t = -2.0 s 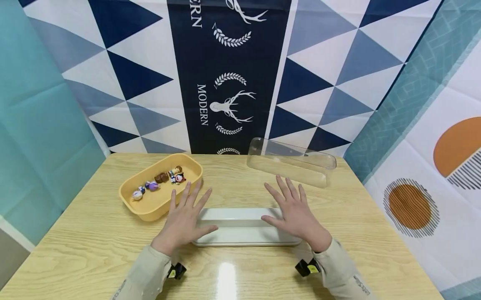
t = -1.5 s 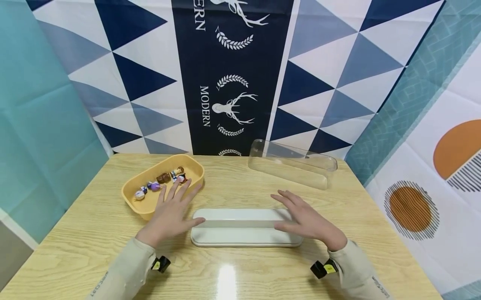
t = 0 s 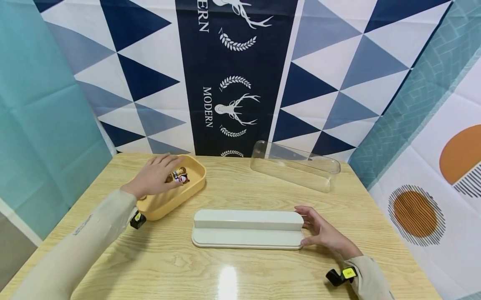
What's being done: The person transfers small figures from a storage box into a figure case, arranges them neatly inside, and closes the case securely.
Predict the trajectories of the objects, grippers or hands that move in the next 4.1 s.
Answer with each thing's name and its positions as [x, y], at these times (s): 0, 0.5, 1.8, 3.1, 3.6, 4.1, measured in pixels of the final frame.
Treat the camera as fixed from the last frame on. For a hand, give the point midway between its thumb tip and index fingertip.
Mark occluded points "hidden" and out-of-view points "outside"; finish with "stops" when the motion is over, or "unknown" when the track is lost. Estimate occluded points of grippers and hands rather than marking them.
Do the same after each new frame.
black, pink and white figurine: [183, 179] [183, 179] [183, 178] [183, 165] [183, 158] [191, 157]
left hand: [190, 170] [191, 165] [192, 178] [195, 167] [194, 159] [202, 156]

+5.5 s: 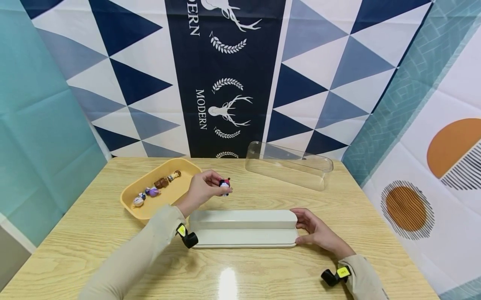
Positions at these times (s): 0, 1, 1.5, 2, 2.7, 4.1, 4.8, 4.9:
black, pink and white figurine: [225, 185] [249, 205] [261, 215] [270, 221] [283, 228] [284, 232] stops
left hand: [234, 186] [258, 205] [269, 216] [279, 223] [290, 230] [290, 234] [274, 225] [270, 223]

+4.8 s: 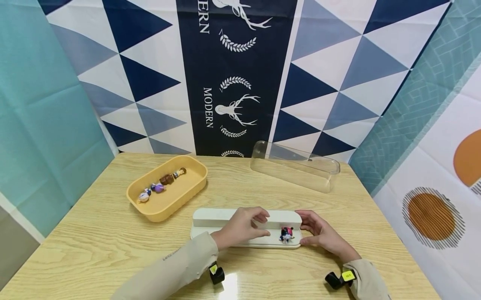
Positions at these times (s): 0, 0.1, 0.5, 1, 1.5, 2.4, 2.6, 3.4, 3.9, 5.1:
left hand: [278, 226] [274, 223] [262, 213] [245, 200] [225, 181] [196, 164] [194, 164] [194, 172] [192, 170] [189, 171]

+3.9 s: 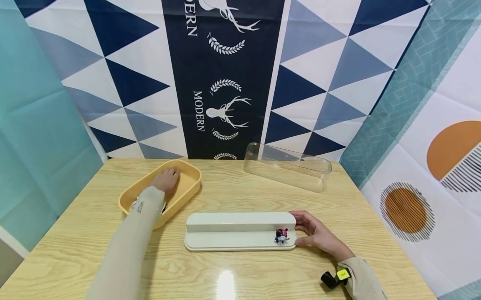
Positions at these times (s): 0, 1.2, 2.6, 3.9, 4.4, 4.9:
brown-haired figurine in cream top: hidden [173, 177] [191, 169] [229, 198] [240, 209] [252, 219]
left hand: [185, 175] [181, 176] [201, 167] [238, 195] [248, 206] [259, 216]

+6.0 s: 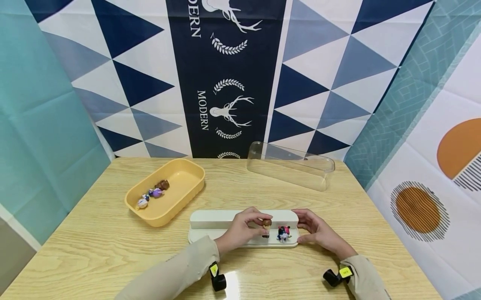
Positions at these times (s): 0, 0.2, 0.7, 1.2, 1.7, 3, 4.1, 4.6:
left hand: [278, 225] [277, 226] [279, 232] [279, 233] [279, 232] [254, 217] [209, 193] [188, 179]

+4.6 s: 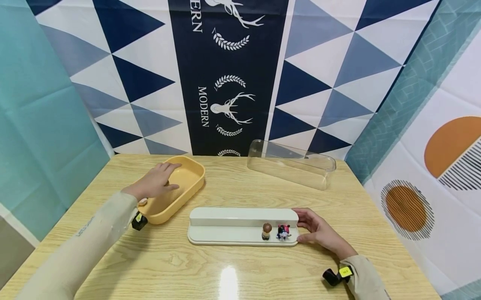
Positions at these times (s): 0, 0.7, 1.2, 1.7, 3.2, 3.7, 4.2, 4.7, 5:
dark brown figurine: hidden hidden hidden hidden [172, 175] [180, 169] [184, 165] [189, 165] [191, 168]
left hand: [187, 176] [180, 170] [185, 171] [181, 176] [183, 176] [192, 171] [195, 167] [199, 166] [202, 169]

